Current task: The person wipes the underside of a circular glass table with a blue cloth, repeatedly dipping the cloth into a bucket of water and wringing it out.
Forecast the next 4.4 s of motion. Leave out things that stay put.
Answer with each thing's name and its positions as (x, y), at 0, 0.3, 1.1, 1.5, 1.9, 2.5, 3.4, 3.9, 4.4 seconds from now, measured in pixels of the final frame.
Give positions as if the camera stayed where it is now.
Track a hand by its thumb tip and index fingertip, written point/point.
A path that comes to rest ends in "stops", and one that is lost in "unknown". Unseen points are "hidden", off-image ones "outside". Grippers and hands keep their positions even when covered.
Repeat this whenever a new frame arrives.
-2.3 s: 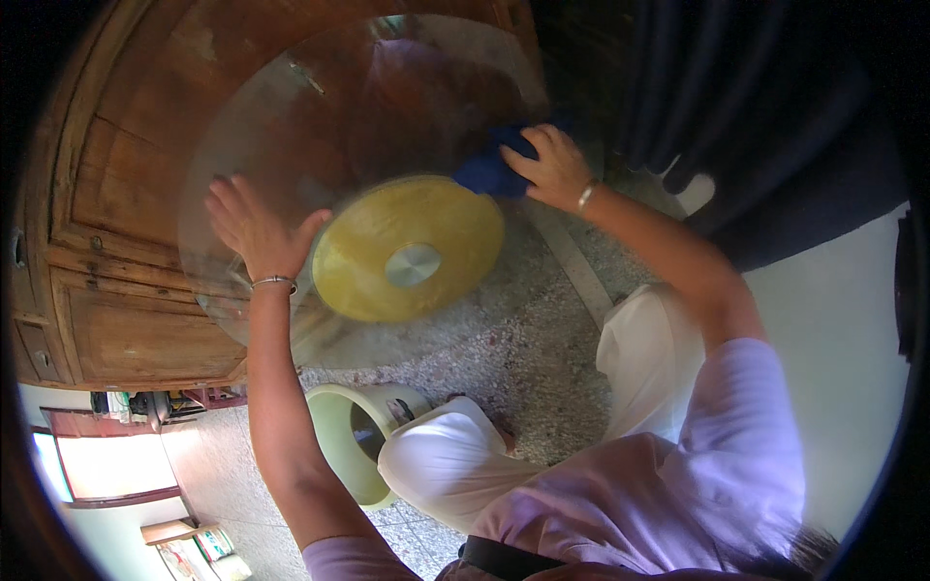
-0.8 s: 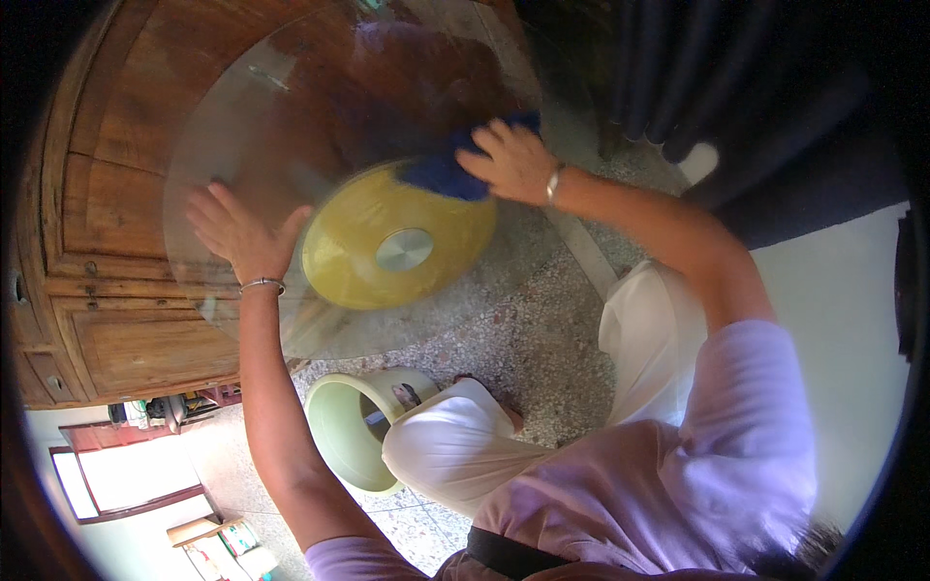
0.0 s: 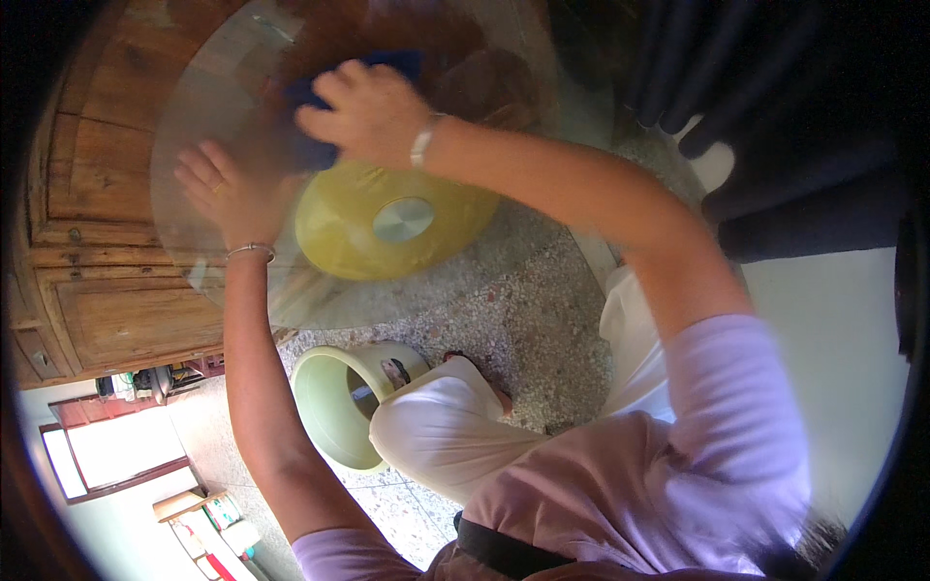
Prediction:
blue cloth: (331, 105) (437, 93) (453, 36) (239, 144) (292, 14) (388, 204) (430, 263) (299, 183) (367, 289)
right hand: (352, 150)/(321, 125) (474, 108)/(456, 71) (464, 62)/(472, 8) (289, 161)/(264, 127) (326, 44)/outside (412, 202)/(382, 198) (439, 267)/(419, 266) (296, 233)/(264, 232) (378, 290)/(362, 290)

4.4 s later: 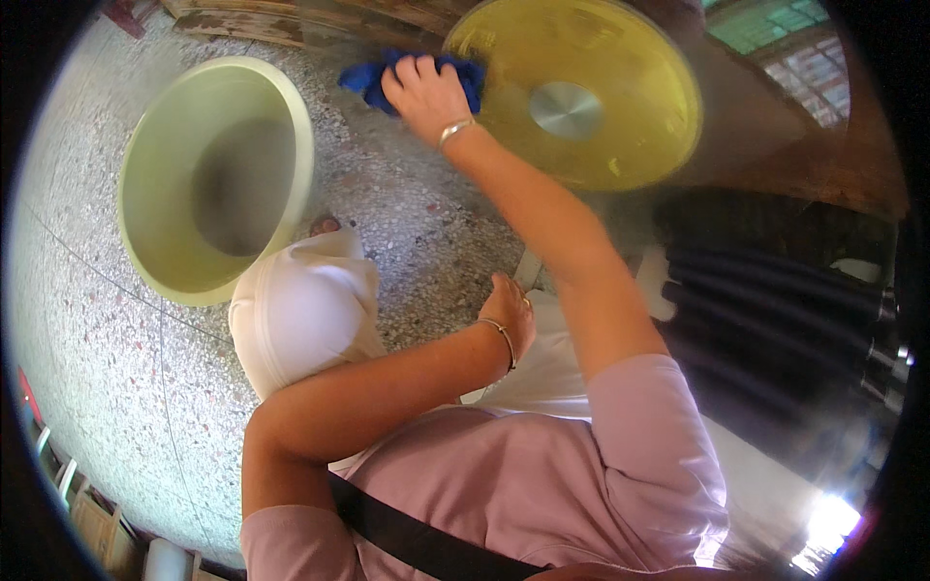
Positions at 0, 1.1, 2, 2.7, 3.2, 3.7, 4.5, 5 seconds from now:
blue cloth: (400, 81) (354, 18) (464, 158) (626, 254) (604, 270) (580, 244) (686, 257) (762, 178)
left hand: (511, 329)/(521, 303) (516, 331)/(523, 300) (504, 321)/(505, 296) (565, 214)/(564, 158) (603, 282)/(609, 233) (552, 192)/(568, 177) (656, 148)/(705, 107) outside
right hand: (405, 95)/(394, 76) (341, 26)/(332, 7) (482, 179)/(470, 152) (670, 266)/(641, 228) (646, 280)/(618, 245) (644, 275)/(616, 243) (696, 259)/(709, 258) (735, 186)/(775, 197)

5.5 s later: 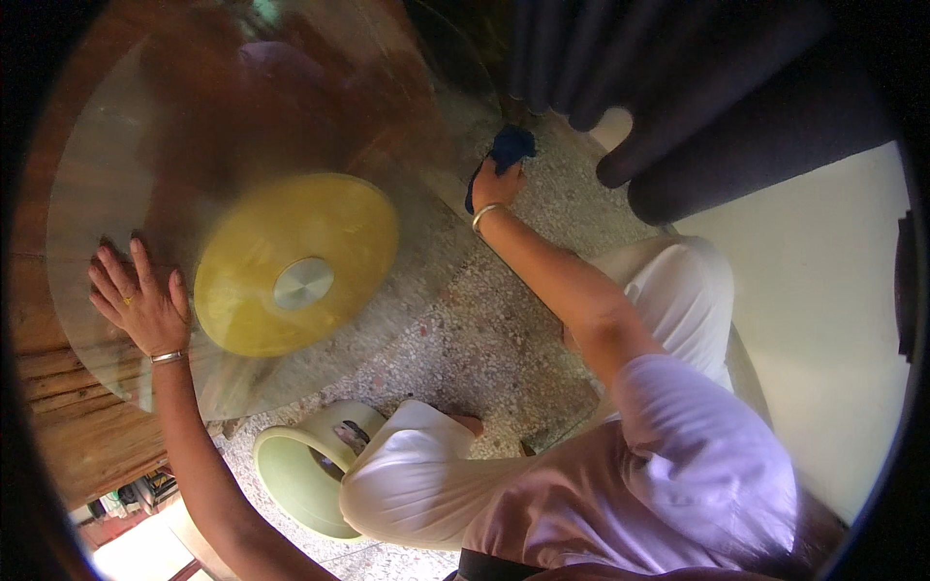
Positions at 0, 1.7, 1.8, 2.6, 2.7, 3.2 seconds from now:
blue cloth: (507, 150) (469, 73) (479, 88) (490, 183) (467, 144) (417, 187)
left hand: (173, 267)/(133, 234) (172, 267)/(131, 234) (172, 267)/(131, 234) (169, 269)/(126, 231) (169, 270)/(127, 233) (140, 270)/(118, 249)
right hand: (490, 157)/(518, 162) (452, 114)/(482, 81) (461, 125)/(493, 97) (456, 183)/(476, 186) (439, 149)/(479, 147) (422, 221)/(419, 184)

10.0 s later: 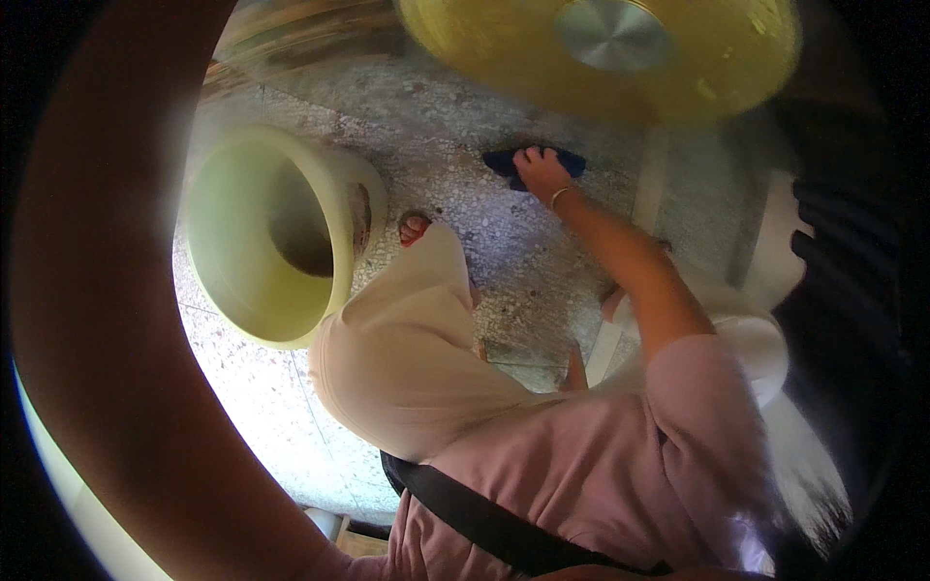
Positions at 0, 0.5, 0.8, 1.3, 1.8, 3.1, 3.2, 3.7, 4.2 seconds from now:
blue cloth: (529, 164) (643, 184) (701, 212) (473, 341) (244, 326) (340, 286) (340, 286) (373, 253) (311, 353)
pale green plastic bucket: (279, 235) (279, 235) (279, 235) (279, 235) (279, 235) (342, 269) (342, 285) stops
right hand: (534, 176)/(522, 160) (647, 184)/(639, 160) (724, 193)/(673, 166) (559, 193)/(451, 195) (228, 265)/(239, 216) (415, 299)/(435, 273) (414, 296)/(425, 275) (416, 252)/(406, 232) (313, 362)/(325, 342)

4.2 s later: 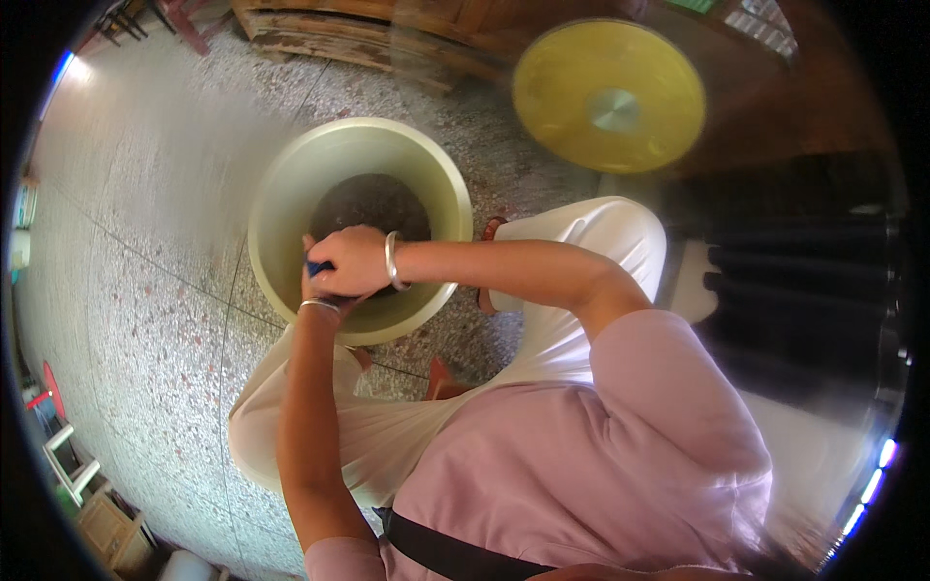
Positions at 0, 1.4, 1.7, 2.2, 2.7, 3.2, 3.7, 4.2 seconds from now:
blue cloth: (320, 270) (329, 259) (313, 262) (338, 250) (355, 228) stops
left hand: (307, 236)/(351, 241) (306, 246)/(326, 252) (294, 244)/(318, 241) (317, 235)/(328, 228) (331, 245)/(326, 240) (332, 235)/(330, 245) (317, 208)/(336, 201) (310, 197)/(346, 185)
right hand: (315, 283)/(329, 273) (333, 271)/(328, 258) (295, 316)/(297, 287) (312, 219)/(325, 216) (387, 209)/(375, 189) (389, 248)/(388, 226) (329, 196)/(334, 200) (347, 166)/(343, 184)

